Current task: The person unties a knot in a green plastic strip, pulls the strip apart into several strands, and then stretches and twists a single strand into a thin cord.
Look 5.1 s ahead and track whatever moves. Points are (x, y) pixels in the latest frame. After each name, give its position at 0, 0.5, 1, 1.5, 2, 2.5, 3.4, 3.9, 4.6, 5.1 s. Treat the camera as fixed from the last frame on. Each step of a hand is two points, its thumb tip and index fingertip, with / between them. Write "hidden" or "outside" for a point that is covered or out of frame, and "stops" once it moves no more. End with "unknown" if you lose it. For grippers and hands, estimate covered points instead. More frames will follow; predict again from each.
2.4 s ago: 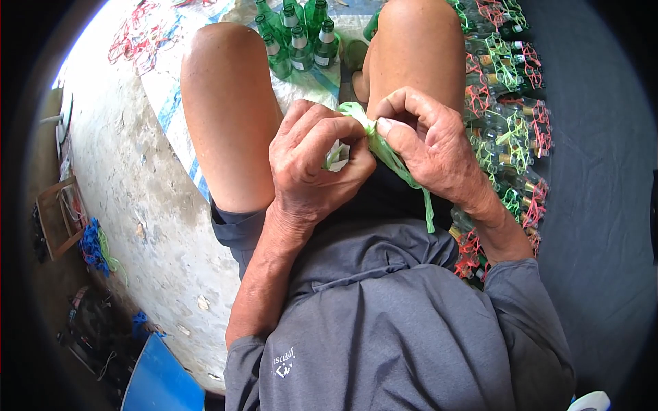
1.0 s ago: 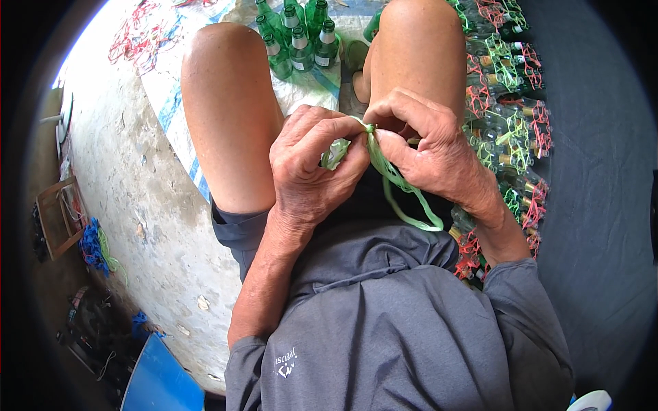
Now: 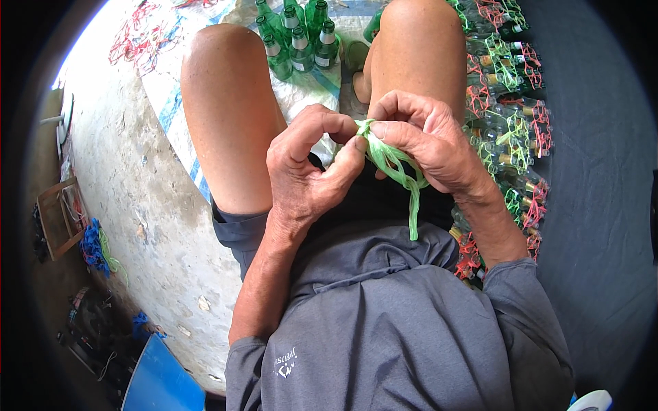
green plastic strip: (378, 149) (374, 148) (375, 152) (373, 144) (366, 143) (369, 141) (360, 132) (352, 132) (353, 112) (346, 115)
left hand: (358, 142)/(350, 136) (357, 147)/(351, 142) (361, 146)/(354, 139) (357, 145)/(353, 138) (351, 140)/(349, 136) (353, 138)/(352, 131) (332, 137)/(340, 129) (334, 134)/(334, 128) (336, 121)/(332, 114) (296, 109)/(299, 101)
right hand: (376, 129)/(368, 127) (375, 131)/(370, 130) (373, 137)/(373, 132) (384, 120)/(380, 128) (375, 138)/(373, 139) (379, 122)/(371, 125) (374, 118)/(369, 116) (375, 109)/(367, 114) (397, 93)/(391, 89) (396, 102)/(384, 93)

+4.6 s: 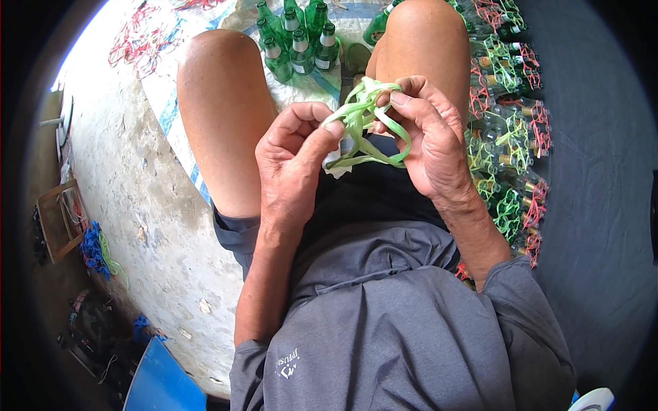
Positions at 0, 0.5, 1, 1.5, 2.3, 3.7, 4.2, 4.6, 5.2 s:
green plastic strip: (357, 115) (350, 118) (354, 114) (363, 98) (368, 95) (361, 102) (362, 106) (364, 105) (354, 112)
left hand: (340, 124)/(336, 117) (301, 112)/(304, 104) (288, 110)/(290, 102) (303, 114)/(312, 102) (326, 127)/(326, 120) (319, 118)/(307, 98) (389, 179)/(339, 90) (343, 140)/(323, 98) (324, 122)/(304, 83)
right hand: (400, 97)/(395, 93) (399, 105)/(387, 97) (405, 100)/(391, 102) (429, 82)/(413, 76) (434, 87)/(421, 76) (417, 101)/(414, 103) (419, 94)/(415, 93) (419, 98)/(419, 93) (407, 108)/(409, 94)

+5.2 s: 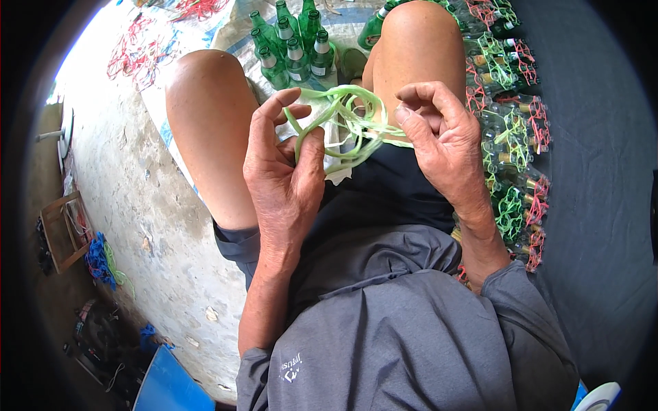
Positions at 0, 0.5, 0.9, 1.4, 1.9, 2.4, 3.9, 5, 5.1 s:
green plastic strip: (347, 119) (344, 122) (332, 121) (340, 127) (338, 130) (348, 132) (349, 129) (367, 119) (370, 117)
left hand: (318, 130)/(296, 93) (310, 121)/(292, 89) (307, 121)/(303, 103) (307, 136)/(309, 121) (320, 146)/(317, 128) (337, 147)/(334, 142) (316, 126)/(325, 126) (285, 101)/(298, 92) (282, 101)/(293, 90)
right hand: (400, 112)/(401, 98) (398, 121)/(395, 111) (373, 159)/(366, 150) (368, 116)/(357, 87) (362, 116)/(359, 104) (370, 110)/(368, 100) (375, 101)/(361, 92) (392, 91)/(379, 78) (398, 88)/(386, 75)

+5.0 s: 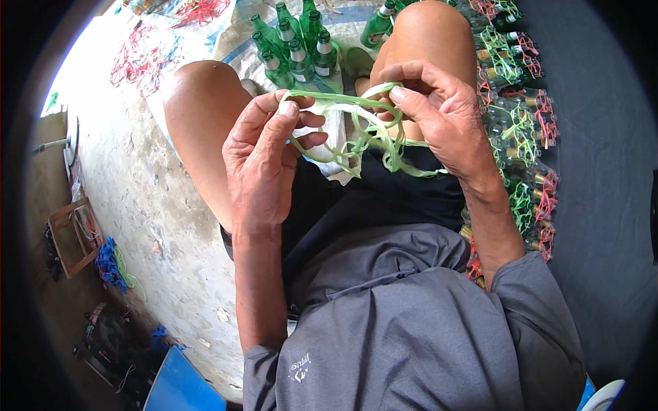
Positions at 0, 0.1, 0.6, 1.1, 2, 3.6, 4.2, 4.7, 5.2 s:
green plastic strip: (370, 119) (373, 117) (374, 108) (372, 118) (379, 114) (361, 117) (354, 116) (377, 111) (381, 108)
left hand: (287, 105)/(300, 95) (284, 105)/(295, 93) (239, 110)/(253, 97) (199, 117)/(219, 100) (296, 116)/(305, 95) (333, 106)/(337, 100) (268, 90)/(276, 84) (246, 88)/(253, 80) (213, 84)/(220, 76)
right hand: (394, 90)/(381, 78) (400, 87)/(387, 74) (414, 80)/(403, 66) (410, 82)/(396, 69) (417, 70)/(396, 61) (395, 106)/(373, 82) (418, 115)/(401, 105) (479, 93)/(460, 83) (511, 92)/(491, 82)

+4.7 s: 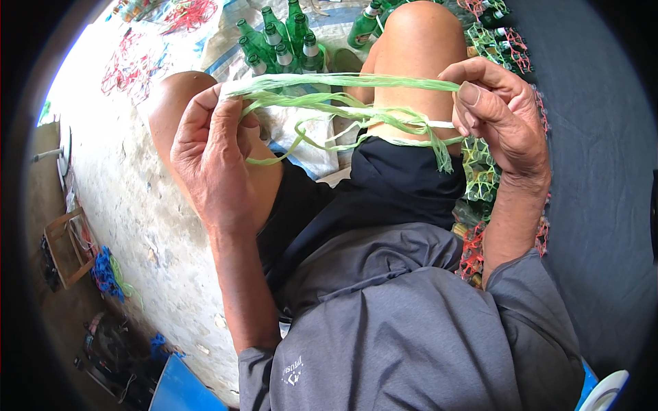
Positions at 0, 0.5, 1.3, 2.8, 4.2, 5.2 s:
green plastic strip: (360, 112) (363, 109) (363, 108) (336, 111) (351, 99) (384, 105)
left hand: (231, 95)/(238, 87) (198, 93)/(205, 84) (179, 94)/(183, 80) (198, 85)/(202, 67) (321, 68)/(319, 45) (237, 72)/(234, 61)
right hand: (463, 89)/(444, 80) (496, 87)/(476, 78) (505, 88)/(483, 83) (495, 96)/(478, 97) (408, 101)/(409, 52) (589, 92)/(578, 75)

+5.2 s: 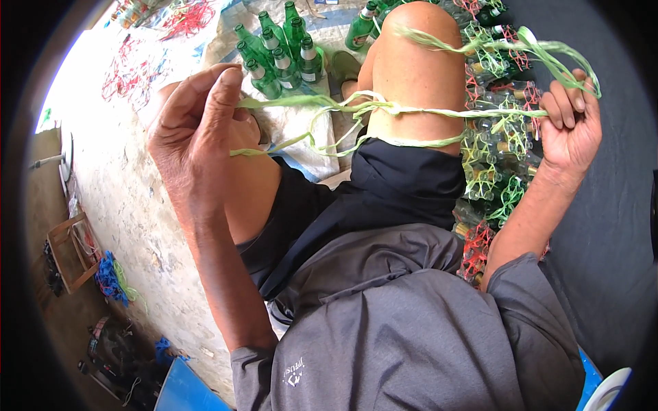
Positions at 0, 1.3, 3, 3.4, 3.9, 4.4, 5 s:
green plastic strip: (380, 106) (396, 94) (402, 114) (392, 107) (362, 105) (349, 98) (334, 95)
left hand: (234, 77)/(231, 66) (285, 38)/(282, 40) (370, 102)/(370, 94) (350, 99)/(347, 91) (340, 96)/(342, 84) (315, 80)/(315, 65) (299, 74)/(295, 63)
right hand: (588, 87)/(576, 70) (565, 93)/(555, 84) (549, 87)/(538, 80) (566, 76)/(553, 63) outside (298, 37)/(297, 43) (298, 46)/(308, 75)

